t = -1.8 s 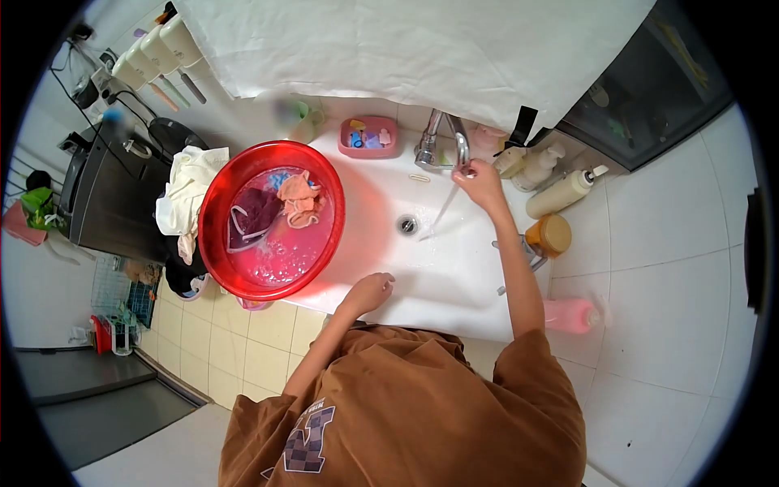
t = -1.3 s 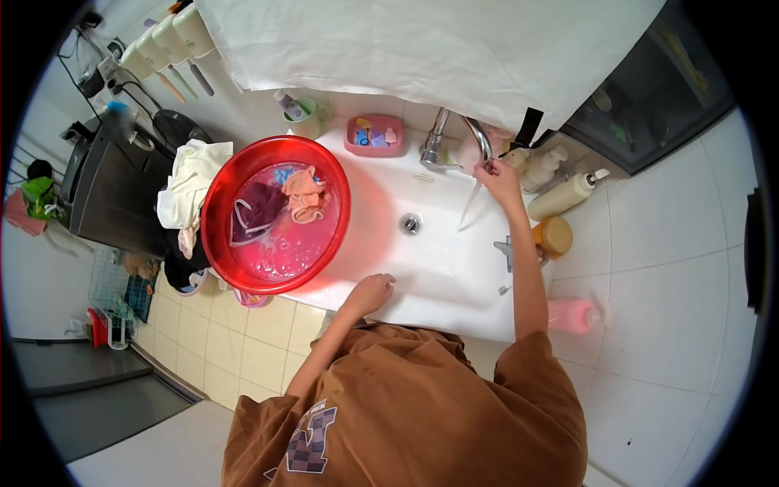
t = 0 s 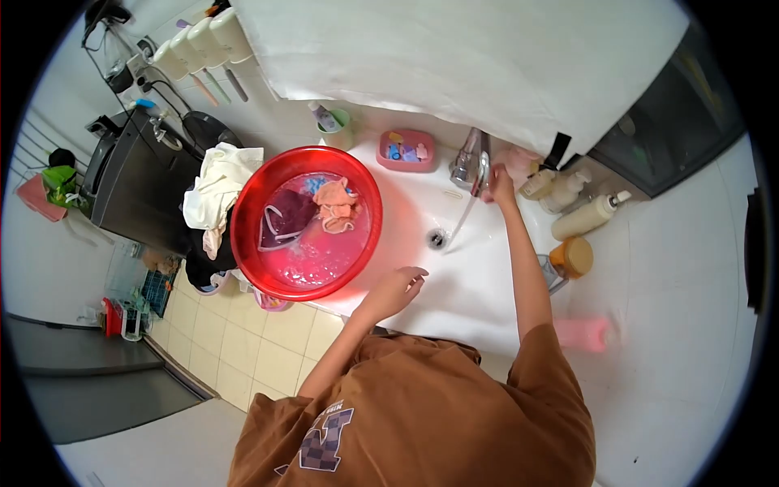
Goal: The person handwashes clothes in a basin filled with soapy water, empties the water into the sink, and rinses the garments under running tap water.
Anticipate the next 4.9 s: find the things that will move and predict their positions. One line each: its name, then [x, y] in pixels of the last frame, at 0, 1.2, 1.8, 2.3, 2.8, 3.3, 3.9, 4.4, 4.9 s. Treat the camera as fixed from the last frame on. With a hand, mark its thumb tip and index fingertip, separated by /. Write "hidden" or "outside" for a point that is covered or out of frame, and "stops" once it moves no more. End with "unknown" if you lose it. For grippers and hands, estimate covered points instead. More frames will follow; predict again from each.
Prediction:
dark purple garment: [286, 217] [279, 228] [281, 219] [273, 222] [293, 238] [291, 238] [276, 224] [291, 237] [270, 232]
peach garment: [335, 205] [306, 194] [265, 197] stops
left hand: [420, 281]/[423, 275] [303, 231]/[305, 223] [271, 198]/[275, 195] [246, 201]/[251, 198] [281, 241]/[288, 219] [281, 233]/[280, 233] [275, 217]/[291, 216] [288, 227]/[283, 220] [261, 232]/[281, 231]
right hand: [490, 171]/[489, 171] [327, 220]/[322, 201] [301, 229]/[304, 210] [305, 201]/[308, 195] [311, 223]/[301, 213] [309, 209]/[306, 210] [262, 233]/[271, 223] [301, 230]/[307, 215] [275, 233]/[274, 231]

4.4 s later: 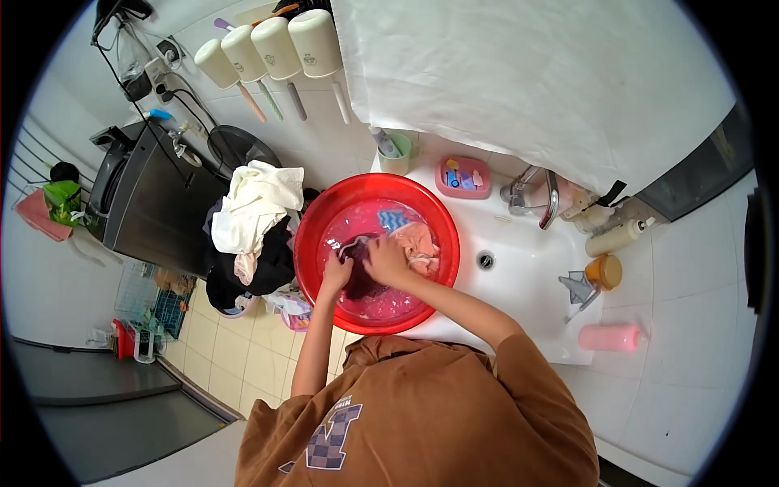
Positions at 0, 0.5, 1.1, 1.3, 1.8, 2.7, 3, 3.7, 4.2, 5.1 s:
dark purple garment: [358, 267] [343, 265] [352, 280] [353, 278] [354, 271] [360, 282] [369, 281] [347, 263] [340, 289] [357, 282]
left hand: [351, 256]/[342, 248] [331, 264]/[348, 261] [338, 260]/[353, 259] [340, 261]/[350, 259] [340, 266]/[346, 264] [345, 262]/[360, 260] [351, 257]/[363, 257] [337, 274]/[340, 273] [323, 262]/[345, 259] [338, 259]/[349, 257]
right hand: [368, 260]/[374, 244] [349, 266]/[347, 263] [346, 261]/[353, 263] [348, 267]/[353, 270] [366, 270]/[367, 253] [350, 259]/[360, 263] [358, 256]/[365, 259] [375, 283]/[360, 259] [346, 287]/[338, 282] [339, 260]/[344, 256]

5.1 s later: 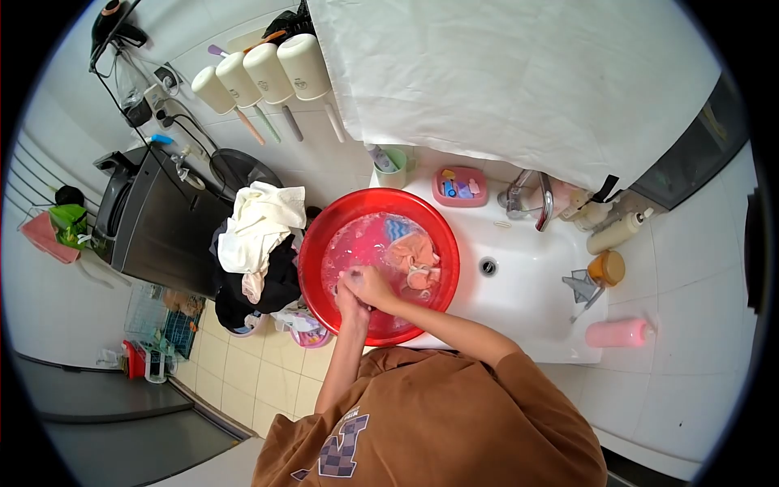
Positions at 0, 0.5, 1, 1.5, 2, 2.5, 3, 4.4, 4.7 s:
dark purple garment: [360, 295] [362, 291] [374, 298] [376, 292] [347, 281] [340, 290] stops
peach garment: [414, 259] [414, 259] [414, 259] [414, 259] [411, 262] [399, 288] [386, 291] [370, 283] [376, 293]
left hand: [341, 273]/[351, 271] [343, 261]/[355, 268] [360, 265]/[364, 271] [366, 274]/[364, 277] [356, 285]/[350, 275] [381, 287]/[378, 276] [378, 284]/[379, 273] [361, 277]/[373, 275] [359, 280]/[369, 284]
right hand: [341, 275]/[347, 271] [359, 268]/[363, 257] [370, 269]/[364, 279] [375, 278]/[372, 276] [398, 291]/[390, 280] [380, 277]/[377, 275] [399, 287]/[395, 277] [357, 293]/[366, 295] [375, 269]/[382, 278]

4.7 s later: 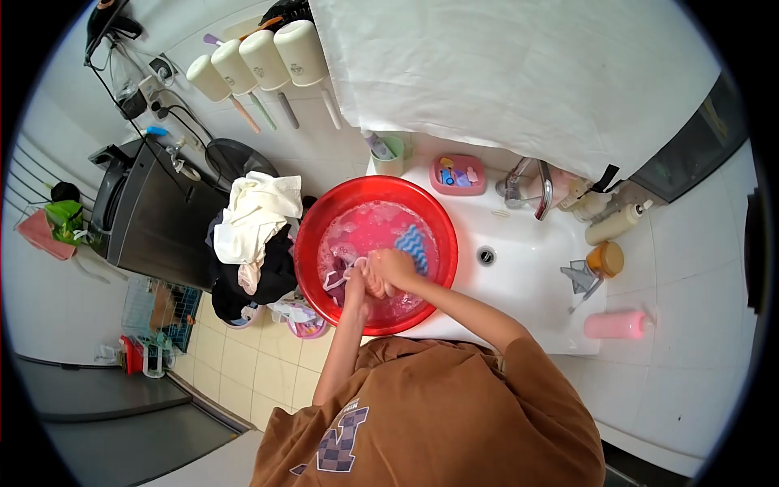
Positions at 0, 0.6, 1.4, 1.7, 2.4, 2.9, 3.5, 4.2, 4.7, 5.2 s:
peach garment: [374, 281] [372, 278] [364, 276] [377, 279] [376, 278] [350, 280] [353, 267] [368, 267] [386, 278] [387, 271]
left hand: [357, 269]/[366, 272] [364, 269]/[376, 269] [353, 259]/[365, 260] [359, 260]/[370, 256] [365, 271]/[375, 268] [346, 268]/[369, 266] [345, 259]/[360, 257] [357, 252]/[368, 263] [373, 253]/[380, 267] [385, 254]/[377, 265]
right hand: [372, 257]/[379, 266] [372, 275]/[372, 266] [357, 266]/[366, 276] [369, 251]/[376, 261] [388, 279]/[380, 262] [355, 280]/[355, 280] [350, 274]/[363, 253] [367, 253]/[365, 260] [379, 252]/[367, 262] [376, 254]/[373, 266]

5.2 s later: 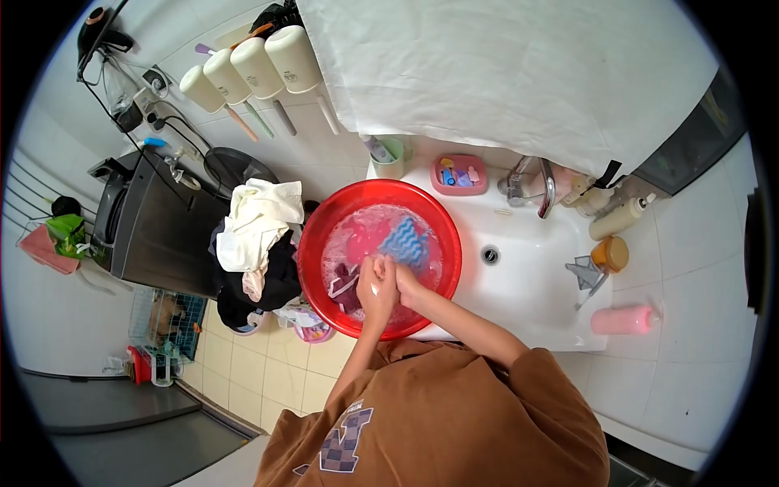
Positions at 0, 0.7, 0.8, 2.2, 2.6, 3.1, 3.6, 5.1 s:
peach garment: [391, 279] [385, 288] [386, 292] [390, 308] stops
blue zigzag cloth: [405, 243] [403, 233] [406, 236] [357, 279] [371, 271] [391, 256] [386, 255] [411, 235]
left hand: [388, 259]/[380, 270] [377, 265]/[375, 276] [378, 273]/[375, 281] [358, 258]/[374, 252] [360, 255]/[374, 254] [377, 270]/[366, 257] [378, 271]/[379, 268] [370, 268]/[372, 269]
right hand: [379, 259]/[376, 271] [386, 265]/[390, 250] [397, 277]/[391, 253] [353, 275]/[361, 273] [366, 253]/[371, 261] [397, 246]/[401, 243] [386, 249]/[386, 244] [399, 241]/[403, 233]

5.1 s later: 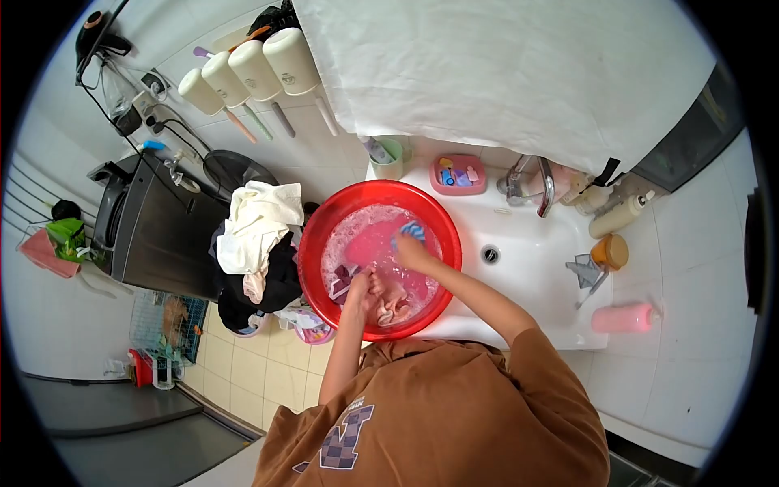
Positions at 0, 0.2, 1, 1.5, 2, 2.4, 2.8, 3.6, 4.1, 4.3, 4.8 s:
blue zigzag cloth: [410, 235] [410, 235] [389, 242] [353, 286] [383, 276] [383, 269] [393, 259] [382, 255] [389, 262] [394, 262] [504, 240]
left hand: [370, 269]/[372, 270] [368, 266]/[372, 267] [363, 260]/[380, 255] [359, 259]/[370, 256] [363, 254]/[377, 255] [367, 264]/[370, 261] [366, 271]/[370, 264] [377, 250]/[393, 249] [380, 258]/[388, 266] [388, 258]/[398, 266] [383, 241]/[418, 240]
right hand: [399, 241]/[403, 234] [398, 256]/[396, 244] [389, 243]/[389, 239] [348, 286]/[360, 283] [374, 249]/[381, 260] [400, 263]/[398, 248] [402, 245]/[397, 241] [374, 255]/[383, 247] [388, 252]/[390, 263] [396, 253]/[396, 261] [514, 217]/[502, 224]

